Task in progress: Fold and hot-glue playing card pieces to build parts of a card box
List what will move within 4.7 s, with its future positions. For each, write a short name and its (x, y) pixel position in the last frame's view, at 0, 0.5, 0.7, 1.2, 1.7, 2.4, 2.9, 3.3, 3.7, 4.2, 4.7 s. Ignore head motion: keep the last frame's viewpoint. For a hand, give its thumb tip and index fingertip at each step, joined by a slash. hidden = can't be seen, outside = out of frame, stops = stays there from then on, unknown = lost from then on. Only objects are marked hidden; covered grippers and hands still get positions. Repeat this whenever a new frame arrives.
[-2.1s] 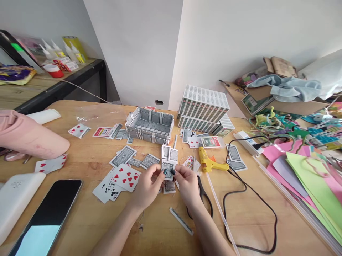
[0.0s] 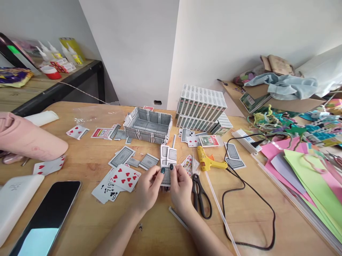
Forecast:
folded gray-backed playing card: (166, 176) (164, 176) (163, 176) (161, 177) (158, 178) (171, 180) (166, 181) (172, 173) hidden hidden hidden
gray-backed spades playing card: (122, 156) (122, 156) (122, 156) (122, 156) (122, 156) (122, 156) (126, 155) (127, 150) (154, 167) (161, 169) (158, 169)
left hand: (163, 173)/(162, 182) (160, 172)/(164, 169) (159, 172)/(164, 168) (157, 172)/(163, 167) (155, 170)/(157, 176) (167, 180)/(155, 191) (133, 160)/(131, 153) (120, 159)/(119, 153) (150, 167)/(151, 160) (162, 180)/(163, 158) (160, 171)/(158, 162)
right hand: (173, 168)/(171, 177) (169, 169)/(167, 175) (169, 168)/(167, 175) (166, 168)/(166, 178) (164, 171)/(165, 180) (171, 166)/(175, 174) (170, 168)/(168, 171) (173, 167)/(172, 164) (156, 183)/(168, 156) (160, 183)/(171, 155) (161, 179)/(163, 165)

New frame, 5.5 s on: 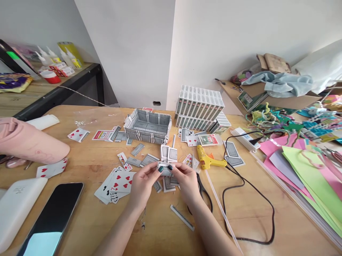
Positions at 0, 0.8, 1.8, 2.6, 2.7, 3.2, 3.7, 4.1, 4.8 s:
gray-backed spades playing card: (165, 170) (165, 172) (165, 174) (162, 182) (161, 182) (163, 179) (165, 174) (163, 174) (161, 175)
left hand: (162, 169)/(162, 164) (160, 169)/(160, 167) (160, 169)/(160, 167) (159, 174)/(162, 174) (159, 174)/(163, 172) (161, 170)/(163, 165) (163, 170)/(164, 167) (161, 171)/(163, 170) (160, 171)/(158, 178)
right hand: (171, 167)/(169, 167) (171, 167)/(169, 170) (170, 168)/(169, 171) (165, 178)/(164, 180) (165, 178)/(164, 181) (167, 174)/(168, 178) (169, 172)/(170, 177) (168, 174)/(167, 178) (167, 174)/(165, 179)

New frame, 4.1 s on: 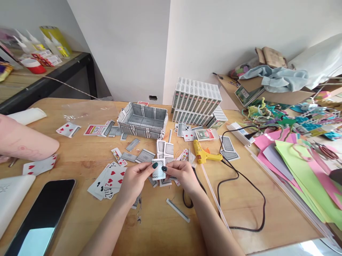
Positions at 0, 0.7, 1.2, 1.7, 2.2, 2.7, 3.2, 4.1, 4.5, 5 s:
gray-backed spades playing card: (158, 169) (156, 170) (154, 170) (155, 168) (160, 166) (157, 165) (155, 171) (154, 171) (153, 170) (149, 173)
left hand: (157, 166)/(158, 165) (155, 166)/(154, 173) (151, 164)/(150, 173) (149, 163)/(150, 171) (156, 166)/(153, 181) (156, 165)/(156, 161) (154, 169)/(152, 171) (151, 163)/(148, 170) (147, 161)/(147, 169) (142, 163)/(139, 175)
right hand: (164, 169)/(163, 173) (163, 169)/(161, 174) (160, 170)/(159, 176) (161, 168)/(159, 173) (165, 165)/(164, 171) (165, 167)/(162, 168) (166, 170)/(160, 172) (162, 170)/(160, 172) (159, 170)/(157, 172) (174, 173)/(173, 161)

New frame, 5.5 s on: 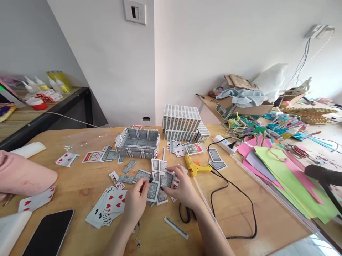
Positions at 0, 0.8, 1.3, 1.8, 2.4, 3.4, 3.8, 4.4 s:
folded gray-backed playing card: (167, 180) (165, 178) (165, 177) (159, 180) (160, 179) (165, 180) stops
red hearts playing card: (119, 201) (119, 201) (119, 201) (119, 201) (119, 201) (137, 171) (141, 174) (132, 172)
left hand: (149, 182)/(149, 187) (156, 185)/(157, 186) (156, 186)/(157, 186) (150, 183)/(154, 176) (155, 185)/(157, 178) (133, 178)/(133, 183) (135, 179)/(137, 182) (132, 178)/(134, 181)
right hand: (165, 188)/(166, 172) (162, 179)/(163, 170) (162, 179)/(164, 169) (165, 177)/(162, 170) (167, 172)/(161, 176) (153, 205)/(152, 197) (155, 203)/(151, 201) (153, 201)/(148, 196)

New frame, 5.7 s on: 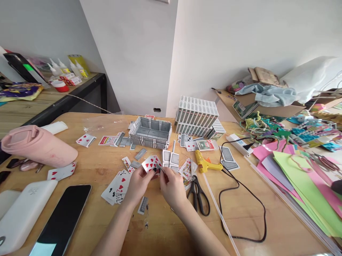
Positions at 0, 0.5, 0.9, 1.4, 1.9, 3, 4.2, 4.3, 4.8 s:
red hearts playing card: (152, 165) (155, 172) (157, 178) (158, 172) (155, 167) (151, 170) (151, 172) stops
small gray patterned card strip: (160, 167) (161, 170) (161, 174) (159, 169) (154, 165) (149, 163) stops
yellow hot glue gun: (205, 164) (205, 164) (205, 164) (202, 163) (209, 149) (181, 160) stops
left hand: (156, 169)/(156, 164) (154, 174)/(157, 167) (159, 174)/(158, 176) (155, 171)/(156, 170) (152, 166)/(150, 164) (144, 166)/(144, 160) (140, 168)/(138, 167) stops
right hand: (163, 172)/(159, 174) (166, 174)/(165, 179) (171, 172)/(169, 175) (212, 168)/(204, 159) (208, 157)/(202, 154) (181, 167)/(183, 174) stops

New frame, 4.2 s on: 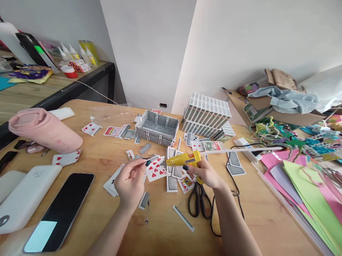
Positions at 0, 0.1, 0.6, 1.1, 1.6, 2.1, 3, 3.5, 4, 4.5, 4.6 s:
red hearts playing card: (156, 169) (156, 168) (156, 170) (157, 166) (164, 171) (162, 174) (158, 173) (159, 171) (162, 172) stops
small gray patterned card strip: (153, 160) (153, 160) (153, 160) (155, 158) (164, 165) (170, 168) (167, 172) (167, 173) (170, 173) stops
yellow hot glue gun: (187, 161) (187, 161) (188, 161) (221, 153) (212, 162) stops
left hand: (145, 164)/(144, 162) (145, 164)/(143, 161) (144, 164)/(142, 161) (148, 162)/(146, 159) (158, 166)/(156, 162) (158, 165)/(153, 163) (155, 163)/(150, 162) (156, 163)/(150, 161) (156, 164)/(160, 161) (167, 172)/(165, 162) (166, 171)/(164, 163)
right hand: (185, 168)/(192, 175) (185, 168)/(192, 175) (186, 168)/(190, 173) (222, 163)/(220, 155) (192, 160)/(187, 153) (176, 166)/(173, 167) (176, 172)/(172, 172) (176, 175)/(174, 179) (173, 173)/(175, 171) stops

